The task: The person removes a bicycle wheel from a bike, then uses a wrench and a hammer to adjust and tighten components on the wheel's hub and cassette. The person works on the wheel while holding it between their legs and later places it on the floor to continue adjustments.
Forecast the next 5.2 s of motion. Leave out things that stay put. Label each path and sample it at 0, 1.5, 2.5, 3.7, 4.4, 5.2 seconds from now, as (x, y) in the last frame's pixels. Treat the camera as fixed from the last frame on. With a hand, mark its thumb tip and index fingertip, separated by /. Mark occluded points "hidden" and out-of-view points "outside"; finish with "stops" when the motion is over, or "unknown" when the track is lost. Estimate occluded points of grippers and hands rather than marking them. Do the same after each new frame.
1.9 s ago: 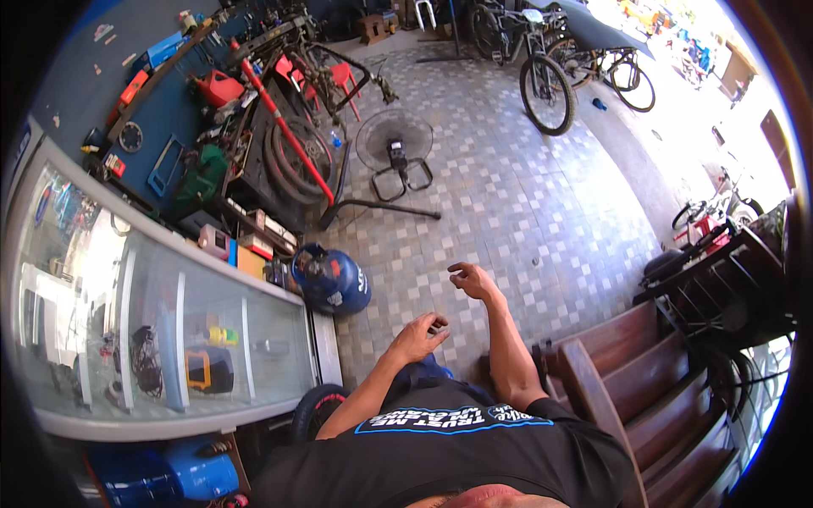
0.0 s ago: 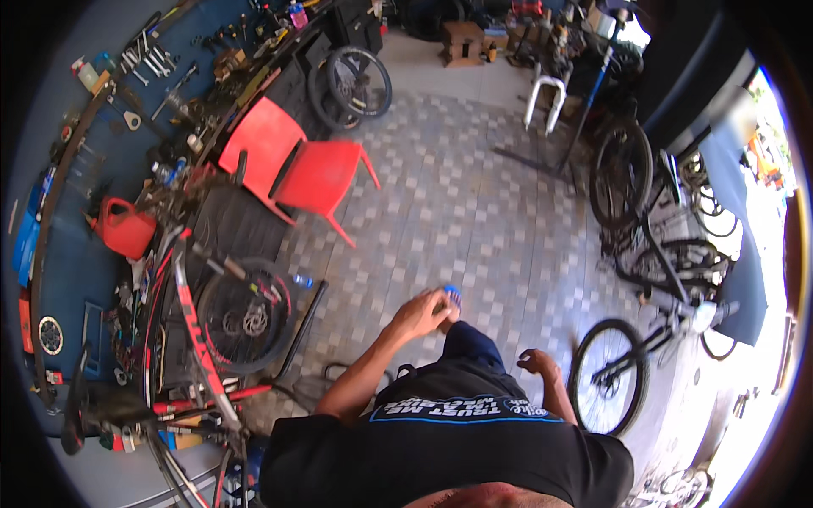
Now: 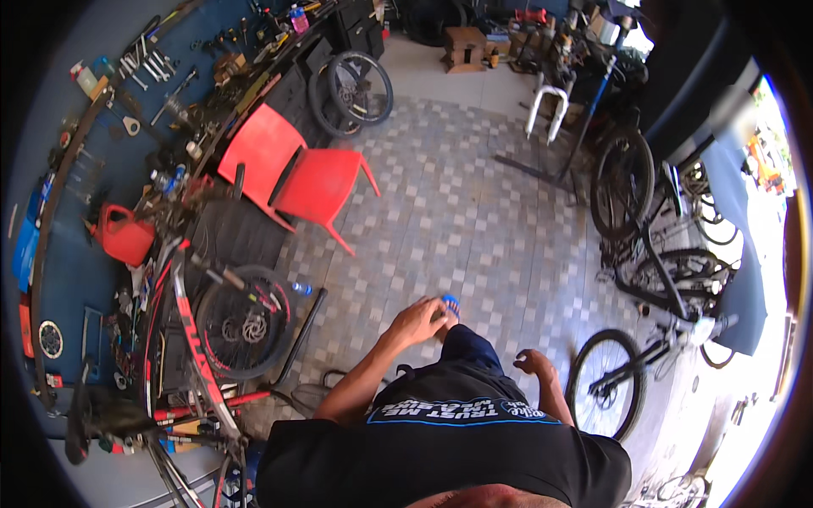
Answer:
bicycle rear wheel with knobby tire and cassette: (360, 89) (360, 89) (370, 89) (409, 66) (406, 45) (404, 46)
left hand: (448, 319)/(443, 307) (369, 45)/(367, 47) (359, 72)/(347, 73) (409, 47)/(410, 50) (410, 24)/(417, 29) (402, 17)/(407, 22)
right hand: (512, 363)/(516, 356) (454, 75)/(456, 79) (491, 36)/(493, 39) (385, 7)/(383, 11) (396, 22)/(394, 26) (396, 49)/(396, 51)

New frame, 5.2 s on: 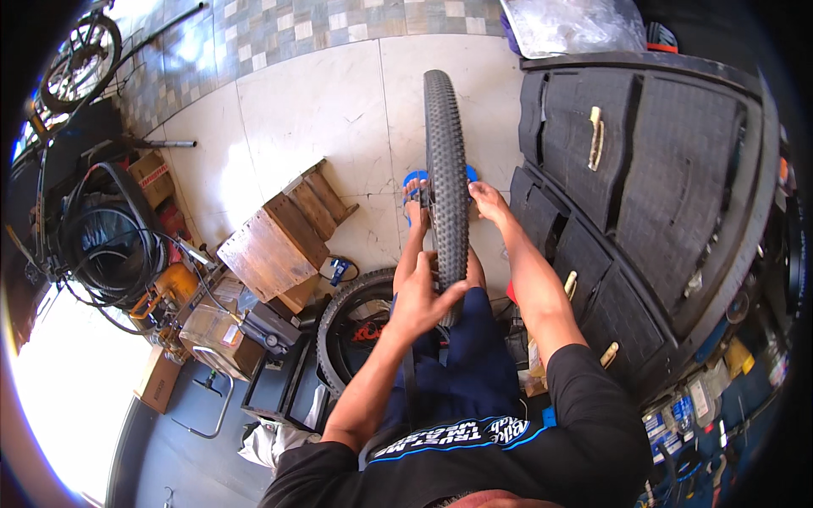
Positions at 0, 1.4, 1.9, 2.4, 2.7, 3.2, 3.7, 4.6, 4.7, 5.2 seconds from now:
bicycle rear wheel with knobby tire and cassette: (445, 197) (415, 199) stops
small black skewer nut: hidden hidden (456, 203) (459, 203) (460, 202) (461, 201) (463, 201) (470, 200) (478, 198) (456, 205)
left hand: (454, 276)/(430, 249) (396, 211)/(395, 196) (402, 208)/(401, 194) (402, 206)/(401, 194) (397, 205)/(395, 192) (407, 199)/(404, 188) (405, 197)/(401, 186) (404, 198)/(400, 188) (408, 194)/(404, 185) (401, 203)/(397, 194)
right hand: (468, 184)/(469, 188) (458, 190)/(456, 204) (457, 202)/(461, 205) (457, 196)/(461, 208) (457, 204)/(458, 199) (457, 207)/(459, 199) (460, 206)/(459, 199) (469, 203)/(467, 195) (472, 202)/(470, 196) (455, 200)/(457, 206)

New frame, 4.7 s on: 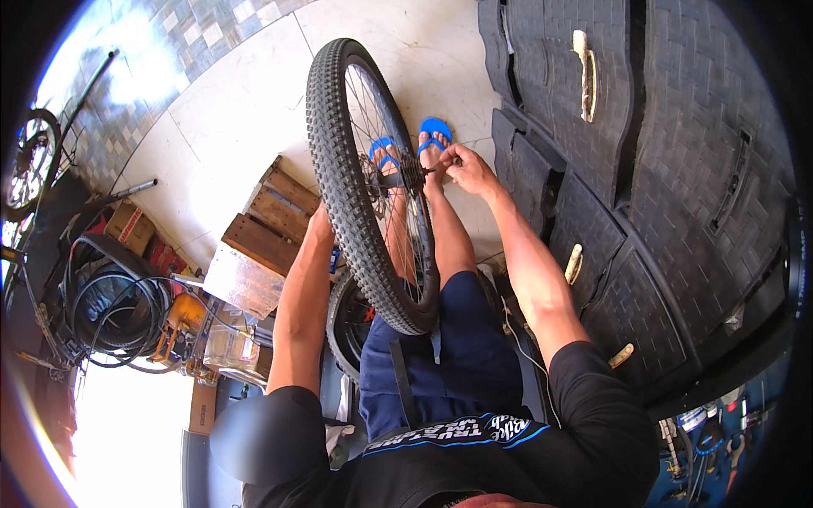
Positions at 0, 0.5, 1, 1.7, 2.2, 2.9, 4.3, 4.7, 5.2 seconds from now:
bicycle rear wheel with knobby tire and cassette: (375, 184) (375, 185) (386, 188) (377, 191) (353, 187) (367, 191) (480, 348) (503, 395) (512, 442)
small metal cassette lockring socket tool: hidden hidden hidden hidden hidden hidden (705, 385) (702, 337) (734, 389)
small black skewer nut: (452, 161) (429, 174) hidden hidden hidden hidden hidden hidden hidden
left hand: (367, 180)/(361, 169) (360, 194)/(354, 183) (322, 214)/(322, 201) (331, 194)/(268, 159) (302, 196)/(250, 165) (337, 207)/(290, 167) (529, 314)/(546, 260) (532, 371)/(556, 329) (685, 434)/(730, 400)
right hand: (445, 168)/(442, 161) (425, 170)/(430, 175) (490, 179)/(479, 180) (711, 368)/(722, 360) (706, 420)/(721, 404) (650, 447)/(664, 435) (686, 392)/(694, 382) (695, 337)/(706, 330) (729, 398)/(740, 368)

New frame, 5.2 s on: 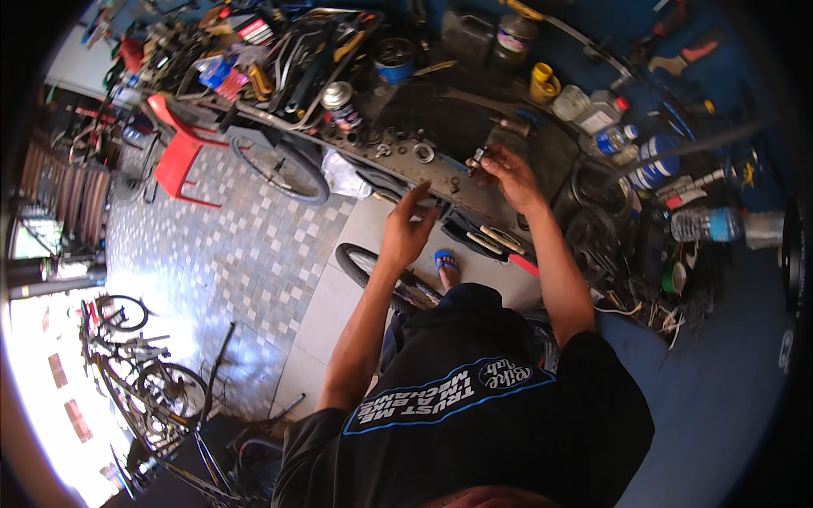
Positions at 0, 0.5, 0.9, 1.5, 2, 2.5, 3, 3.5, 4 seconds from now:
bicycle rear wheel with knobby tire and cassette: (391, 282) (391, 282) (391, 282) (391, 282) (391, 282) (391, 282) (391, 282) (388, 288) (374, 312)
small metal cassette lockring socket tool: (478, 157) (416, 147) (405, 138) (408, 149) (403, 156) (413, 161) (407, 187) (402, 249) (407, 284)
left hand: (433, 212)/(424, 186) (413, 161)/(407, 146) (408, 155)/(396, 132) (406, 162)/(399, 144) (407, 166)/(401, 150) (407, 170)/(402, 159) (390, 201)/(387, 191) (386, 294)/(355, 307) (354, 334)/(340, 337)
right hand: (485, 159)/(480, 150) (415, 149)/(423, 136) (408, 146)/(411, 134) (413, 154)/(409, 143) (409, 157)/(407, 144) (425, 147)/(415, 146) (409, 197)/(401, 174) (405, 254)/(402, 244) (407, 288)/(407, 281)

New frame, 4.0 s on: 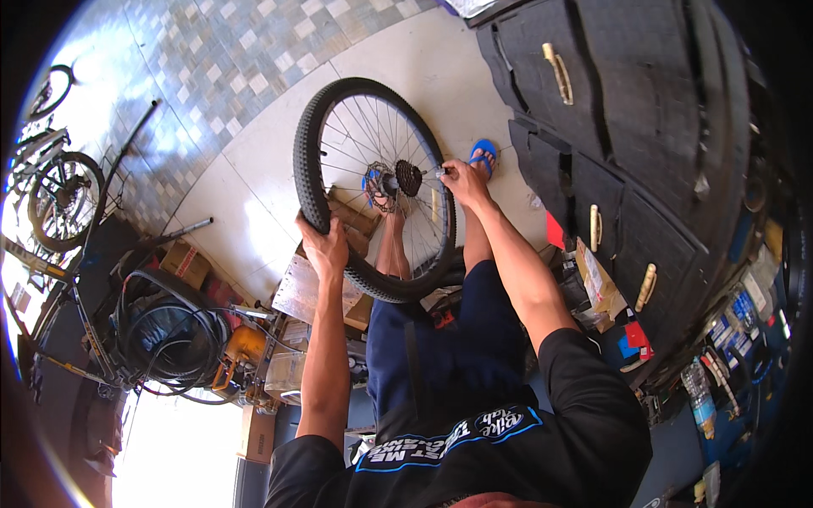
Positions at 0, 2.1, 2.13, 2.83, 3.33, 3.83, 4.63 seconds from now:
bicycle rear wheel with knobby tire and cassette: (377, 188) (389, 186) (387, 185) (426, 177) (422, 176) (414, 169) (384, 183)
small black skewer nut: hidden hidden hidden hidden hidden (462, 156) (447, 167)
left hand: (334, 217)/(306, 208) (370, 206)/(334, 196) (370, 206)/(334, 195) (391, 163)/(353, 157) (401, 167)/(361, 156) (405, 174)/(363, 163) (378, 178)/(385, 176)
right hand: (440, 177)/(445, 166) (433, 176)/(435, 164) (433, 176)/(435, 164) (729, 275)/(739, 263) (694, 281)/(705, 287) (459, 161)/(458, 153) (447, 170)/(446, 164)

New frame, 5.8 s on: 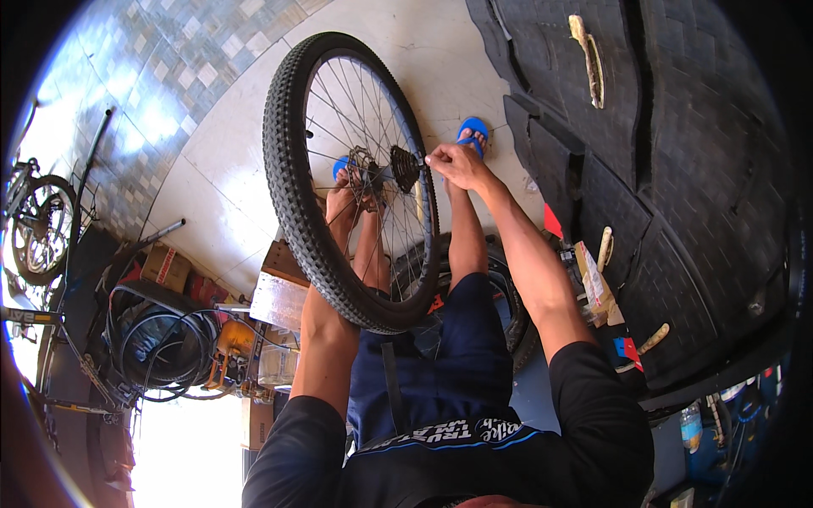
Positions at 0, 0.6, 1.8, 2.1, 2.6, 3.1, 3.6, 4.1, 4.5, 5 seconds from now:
bicycle rear wheel with knobby tire and cassette: (353, 182) (356, 179) (356, 182) (351, 185) (356, 182) (359, 182) (377, 172) (372, 179) (365, 181) (361, 181)
right hand: (426, 158)/(433, 161) (434, 140)/(440, 141) (440, 146)/(445, 134) (433, 156)/(434, 146) (420, 163)/(434, 166) (424, 152)/(437, 163) (431, 146)/(442, 164) (427, 150)/(436, 163) (424, 153)/(442, 166) (427, 160)/(429, 157)

